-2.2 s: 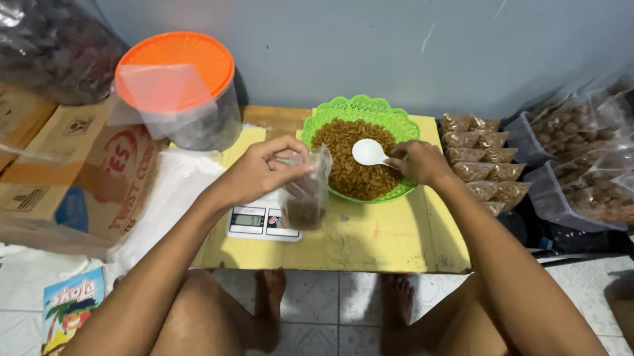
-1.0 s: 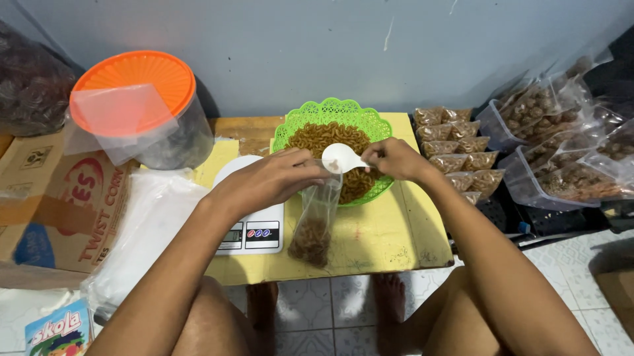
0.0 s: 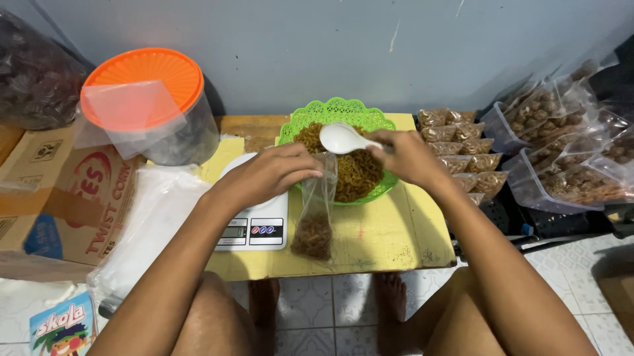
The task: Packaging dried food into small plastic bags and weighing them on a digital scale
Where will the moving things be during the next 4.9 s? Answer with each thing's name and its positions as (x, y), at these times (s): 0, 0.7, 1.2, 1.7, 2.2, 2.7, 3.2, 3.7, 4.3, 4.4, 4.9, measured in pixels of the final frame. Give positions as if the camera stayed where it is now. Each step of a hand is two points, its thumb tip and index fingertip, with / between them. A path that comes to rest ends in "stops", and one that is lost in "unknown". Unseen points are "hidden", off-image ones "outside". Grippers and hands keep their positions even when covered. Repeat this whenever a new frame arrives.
white plastic spoon: (355, 142) (357, 164) (370, 139) (349, 138) (352, 162) (358, 173) (365, 175) (364, 180) (378, 139) (378, 134) (355, 142)
right hand: (368, 156)/(361, 146) (364, 173)/(363, 169) (385, 149)/(380, 142) (367, 151)/(359, 134) (364, 170)/(362, 161) (369, 177)/(366, 177) (377, 179)/(372, 179) (376, 183)/(371, 184) (391, 147)/(384, 140) (391, 144)/(385, 136) (374, 148)/(364, 136)

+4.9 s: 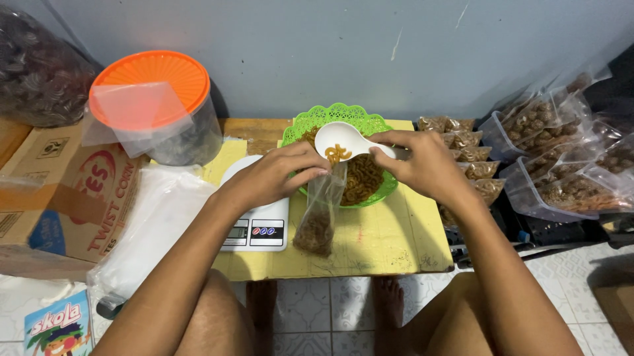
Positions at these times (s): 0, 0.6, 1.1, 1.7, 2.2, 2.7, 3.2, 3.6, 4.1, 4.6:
white plastic spoon: (358, 144) (365, 134) (362, 163) stops
small clear plastic bag of dried food: (319, 213) (318, 210) (316, 213) (348, 192) (338, 210) (326, 206) (331, 210) (334, 215) (339, 257) (332, 241)
left hand: (323, 174)/(330, 175) (322, 174)/(328, 177) (321, 190)/(326, 190) (323, 185)/(321, 177) (306, 192)/(319, 175) (318, 191)/(323, 151) (296, 204)/(308, 204) (315, 206)/(323, 179) (318, 249)/(322, 246) (317, 258)/(320, 276)
right hand: (376, 151)/(366, 139) (379, 146)/(373, 134) (345, 154)/(342, 154) (409, 166)/(386, 168) (409, 177)/(384, 182) (363, 205)/(366, 188) (347, 226)/(356, 166) (352, 221)/(350, 217) (355, 246)/(349, 238) (350, 259)/(348, 267)

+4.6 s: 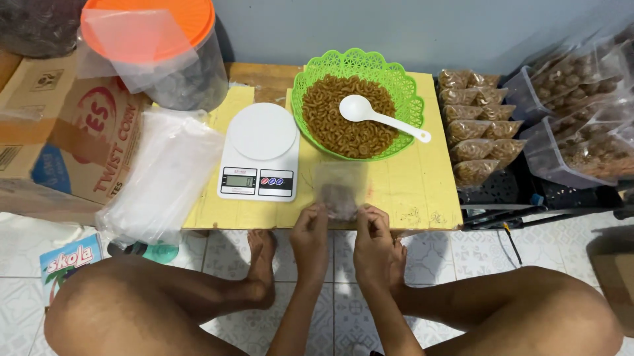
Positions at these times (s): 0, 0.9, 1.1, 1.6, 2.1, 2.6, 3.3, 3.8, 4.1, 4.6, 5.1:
small clear plastic bag of dried food: (340, 193) (342, 194) (342, 194) (341, 192) (345, 198) (353, 204) (362, 212) (357, 211) (355, 213) (349, 183) (272, 117)
left hand: (325, 208)/(328, 225) (328, 178)/(332, 181) (328, 182)/(333, 181) (324, 177)/(326, 177) (337, 184)/(348, 176) (347, 218)/(349, 191) (362, 213)/(364, 197) (356, 207)/(348, 193) (361, 212)/(347, 192) (372, 185)/(340, 181) (291, 107)/(271, 113)
right hand: (357, 212)/(354, 220) (356, 214)/(353, 221) (353, 208)/(356, 216) (361, 180)/(361, 191) (359, 184)/(359, 194) (361, 183)/(356, 191) (387, 176)/(374, 187) (380, 185)/(365, 200) (376, 186)/(367, 201) (364, 168)/(380, 177) (288, 90)/(296, 100)

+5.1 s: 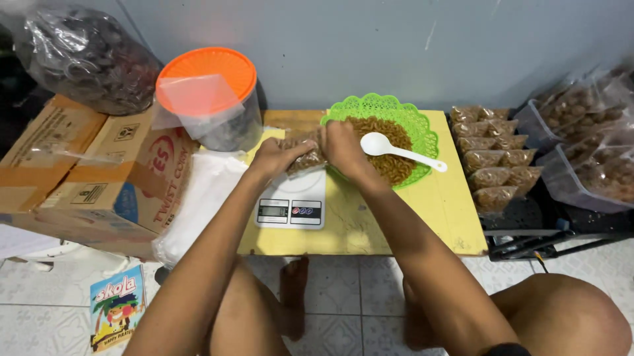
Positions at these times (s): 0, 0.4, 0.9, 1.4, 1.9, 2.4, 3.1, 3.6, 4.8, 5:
small clear plastic bag of dried food: (305, 154) (290, 160) (294, 163) (294, 163) (294, 163) (298, 156) (295, 163) (324, 131) (371, 128) (369, 128)
left hand: (322, 145)/(303, 151) (299, 151)/(274, 154) (258, 129)/(258, 147) (268, 144)/(261, 146) (279, 153)/(272, 157) (304, 143)/(263, 148) (313, 159)/(267, 150) (346, 128)/(328, 120) (386, 126)/(361, 118) (384, 126)/(356, 119)
right hand: (318, 131)/(324, 140) (296, 155)/(305, 154) (391, 119)/(387, 107) (472, 159)/(471, 141) (459, 153)/(460, 149) (443, 138)/(442, 135) (408, 128)/(403, 122) (325, 84)/(339, 108) (381, 97)/(376, 113) (382, 106)/(387, 116)

